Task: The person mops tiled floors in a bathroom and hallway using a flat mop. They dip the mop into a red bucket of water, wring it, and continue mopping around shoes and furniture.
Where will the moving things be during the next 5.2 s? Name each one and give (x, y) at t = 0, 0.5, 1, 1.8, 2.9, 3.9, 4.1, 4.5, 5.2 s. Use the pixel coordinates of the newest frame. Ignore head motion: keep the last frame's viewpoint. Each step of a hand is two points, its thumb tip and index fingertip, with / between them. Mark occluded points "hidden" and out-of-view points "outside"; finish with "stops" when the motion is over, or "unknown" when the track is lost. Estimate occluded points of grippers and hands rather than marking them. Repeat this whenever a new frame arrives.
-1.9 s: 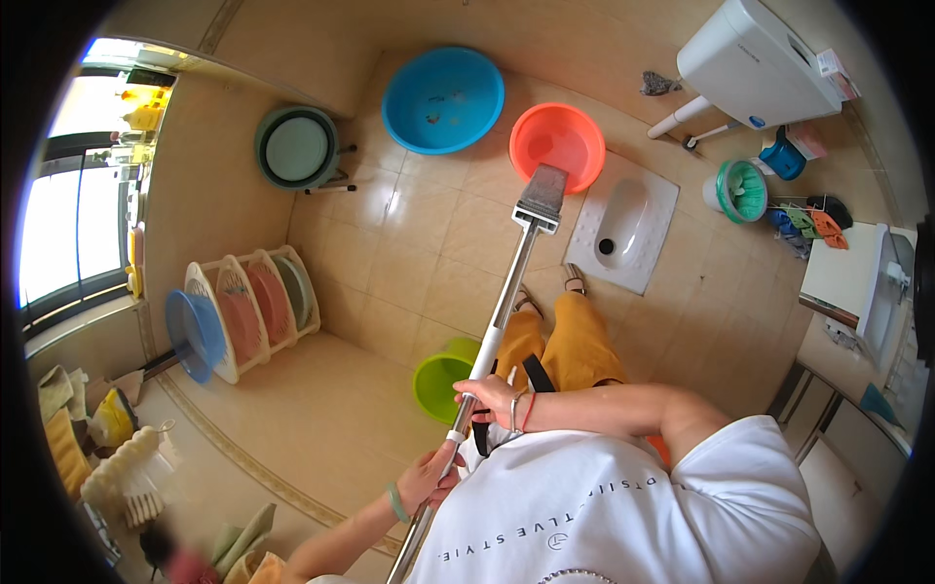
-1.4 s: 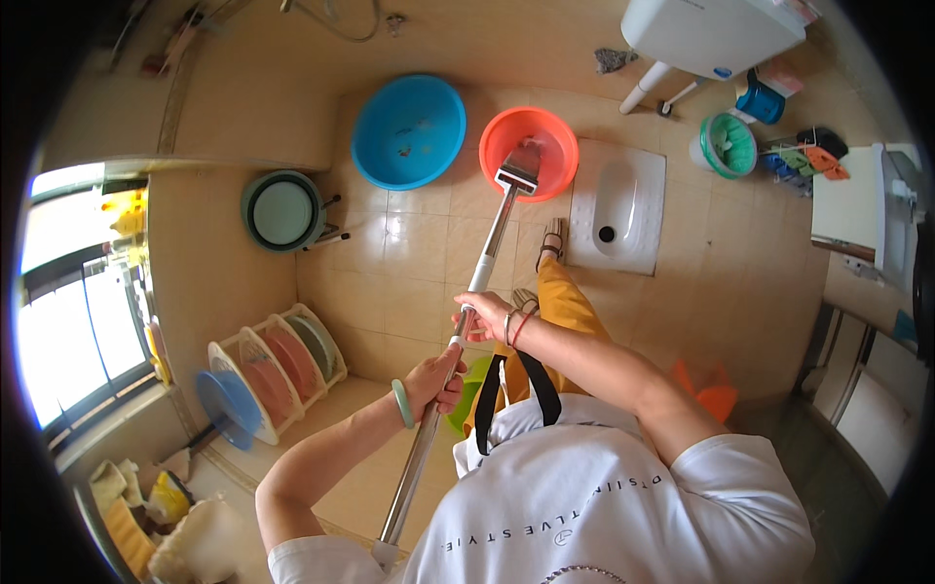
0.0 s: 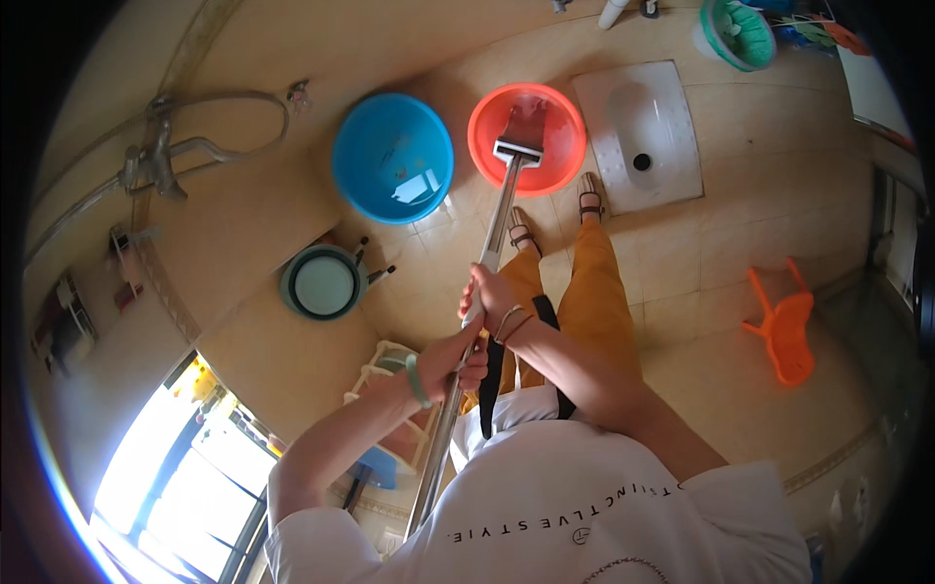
flat mop with metal handle: (488, 257) (484, 269) (499, 245) (491, 255) (480, 229) (487, 238) (483, 251) (488, 222) (488, 211)
left hand: (477, 316)/(479, 345) (475, 287)/(487, 313) (483, 256)/(500, 284) (483, 248)/(496, 276) (448, 247)/(473, 278) (465, 265)/(488, 288) (462, 260)/(486, 286) (462, 278)/(477, 305) (459, 279)/(478, 305)
right hand: (468, 268)/(468, 282) (486, 202)/(492, 213) (506, 161)/(508, 167) (488, 211)/(491, 224) (471, 230)/(467, 250) (495, 187)/(493, 199) (485, 209)/(483, 225) (479, 222)/(476, 239) (480, 218)/(475, 234)

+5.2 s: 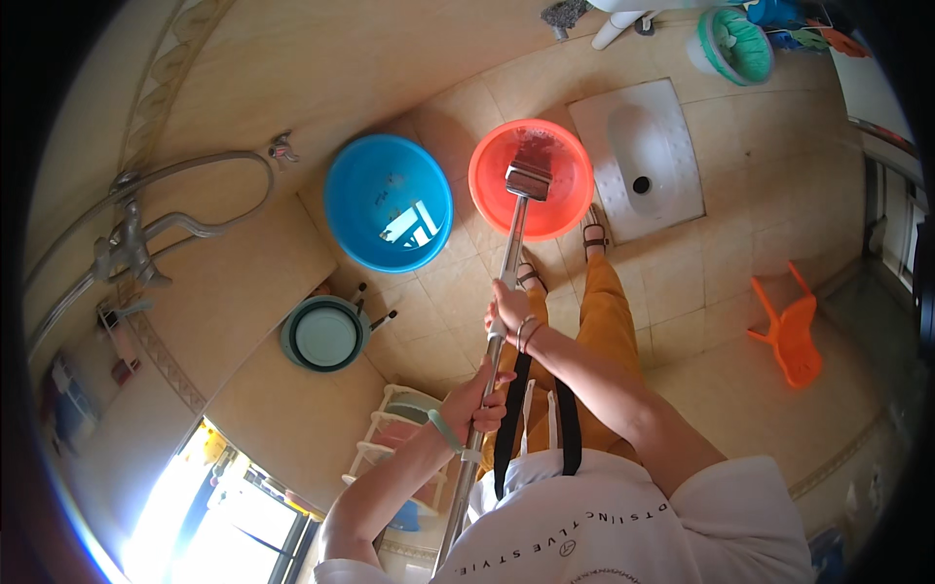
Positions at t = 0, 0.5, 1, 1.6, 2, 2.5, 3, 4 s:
flat mop with metal handle: (507, 274) (512, 284) (503, 299) (505, 306) (511, 284) (510, 307) (490, 344) (462, 407)
left hand: (487, 358)/(508, 382) (487, 364)/(508, 390) (484, 355)/(503, 381) (489, 358)/(507, 380) (488, 365)/(505, 388) (488, 355)/(497, 380) (464, 455)/(483, 464) (424, 534)/(443, 546)
right hand: (496, 277)/(492, 294) (512, 221)/(511, 235) (494, 296)/(491, 314) (503, 252)/(502, 268) (513, 218)/(512, 234) (491, 308)/(491, 323) (475, 333)/(473, 351) (470, 319)/(468, 334)

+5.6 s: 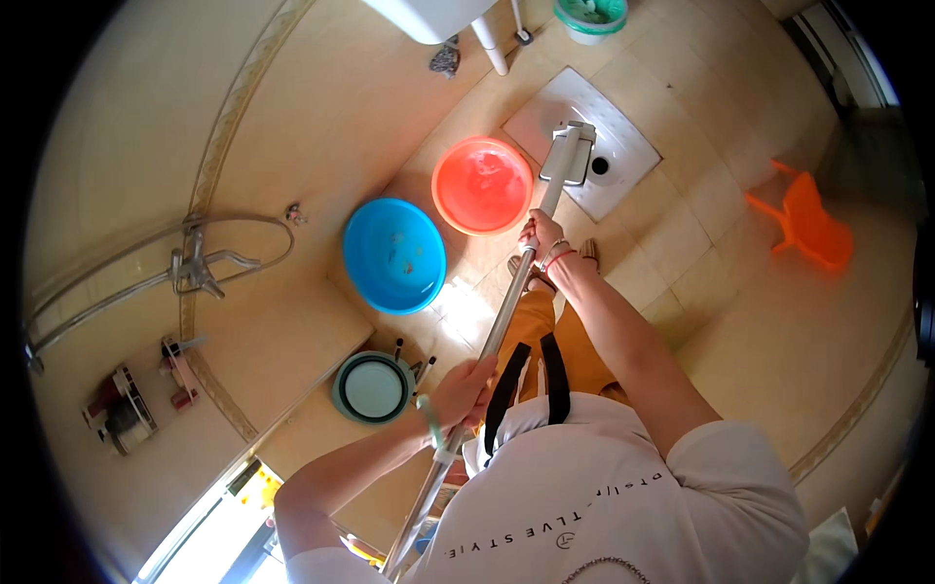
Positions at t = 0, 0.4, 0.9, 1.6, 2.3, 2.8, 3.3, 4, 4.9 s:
flat mop with metal handle: (524, 263) (578, 202) (604, 202) (629, 200) (615, 180) (613, 174) (611, 169) (616, 170) (794, 88)
left hand: (494, 355)/(490, 377) (557, 257)/(547, 279) (582, 283)/(564, 304) (625, 231)/(605, 258) (594, 214)/(582, 242) (575, 225)/(575, 259) (577, 213)/(568, 244) (587, 201)/(583, 213) (801, 74)/(812, 100)
right hand: (526, 211)/(531, 220) (553, 210)/(556, 219) (577, 208)/(577, 220) (600, 200)/(604, 214) (590, 179)/(590, 190) (592, 178)/(589, 191) (591, 172)/(587, 184) (597, 179)/(588, 192) (790, 78)/(778, 80)

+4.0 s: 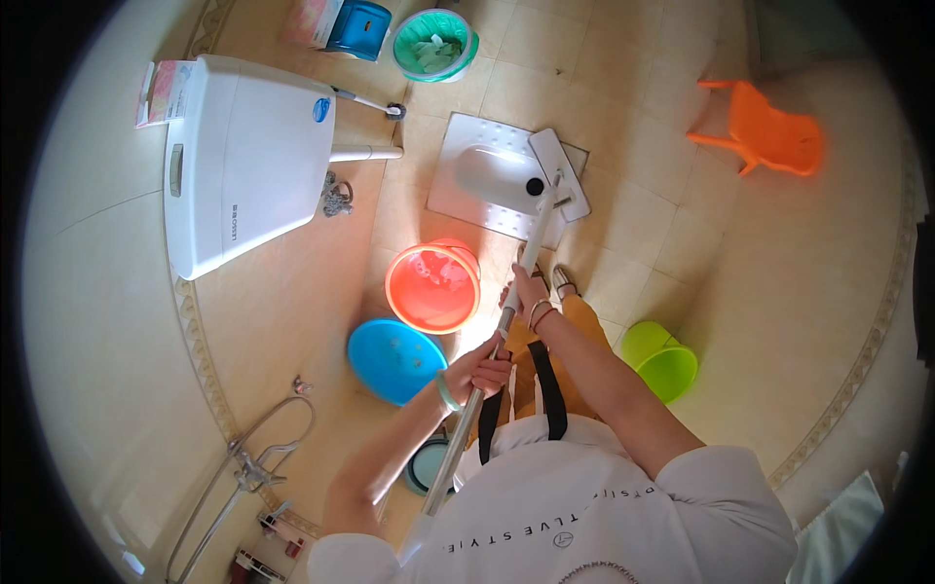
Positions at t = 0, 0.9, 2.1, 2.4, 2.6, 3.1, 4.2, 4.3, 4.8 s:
flat mop with metal handle: (526, 261) (687, 56) hidden hidden hidden hidden hidden hidden hidden
left hand: (500, 333)/(498, 355) (686, 52)/(715, 80) unknown
right hand: (519, 263)/(517, 279) (678, 28)/(665, 39) unknown

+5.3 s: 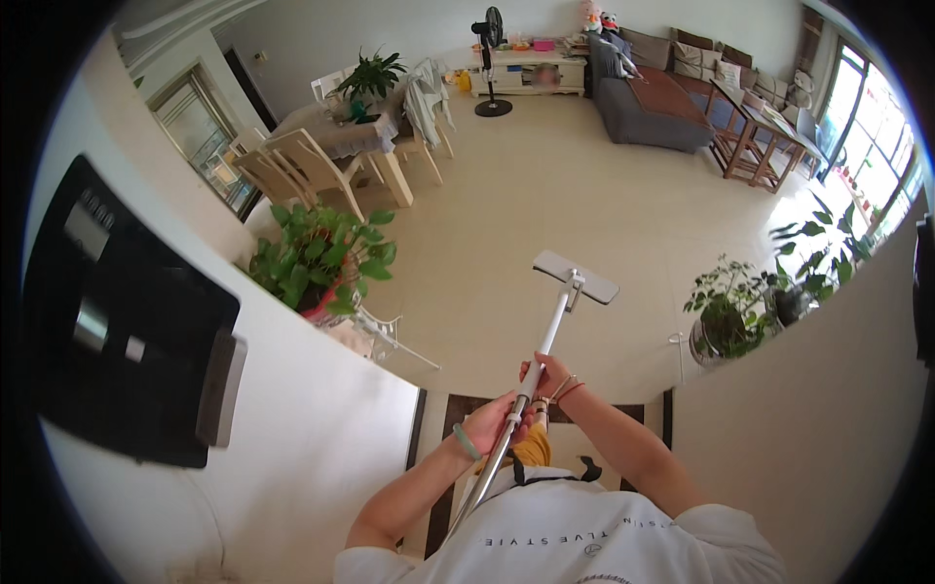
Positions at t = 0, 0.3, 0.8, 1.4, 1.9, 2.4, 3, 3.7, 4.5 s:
flat mop with metal handle: (527, 385) (560, 273) (559, 173) (517, 110) (499, 84) (463, 67) (438, 57) (404, 55) (372, 57)
left hand: (515, 392)/(532, 409) (546, 268)/(559, 279) (549, 160)/(562, 167) (510, 98)/(518, 101) (494, 74)/(500, 75) (459, 59)/(464, 59) (434, 51)/(440, 50) (403, 50)/(407, 49) (372, 51)/(375, 50)
right hand: (536, 351)/(531, 357) (564, 260)/(558, 265) (560, 172)/(557, 175) (516, 114)/(515, 117) (499, 90)/(498, 93) (461, 74)/(460, 76) (437, 61)/(437, 63) (401, 60)/(402, 61) (369, 62)/(370, 63)

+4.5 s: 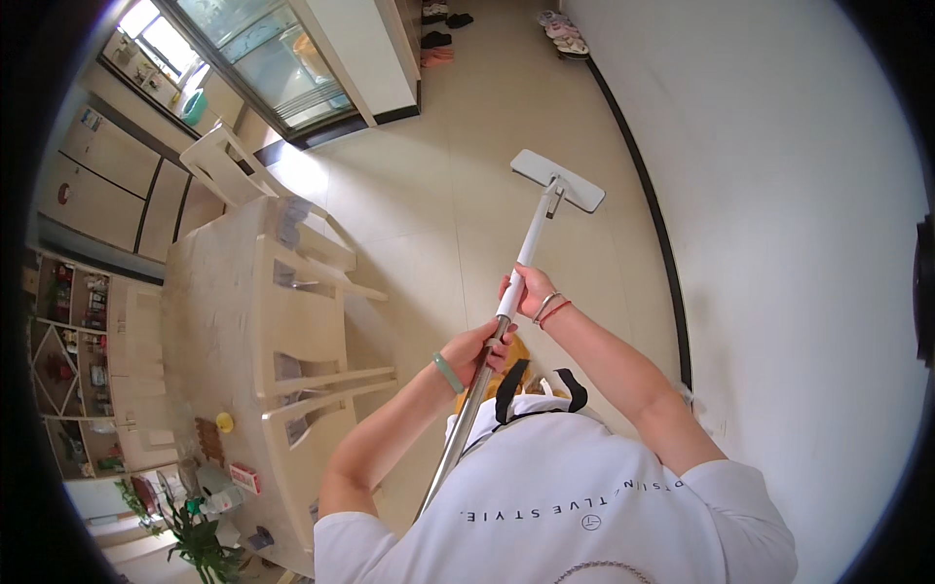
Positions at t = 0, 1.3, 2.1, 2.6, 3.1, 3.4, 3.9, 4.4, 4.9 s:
flat mop with metal handle: (510, 299) outside outside outside outside outside outside outside outside
left hand: (497, 322)/(515, 331) (492, 9)/(502, 13) outside outside outside outside outside outside outside
right hand: (515, 264)/(511, 272) (504, 25)/(501, 27) outside outside outside outside outside outside outside

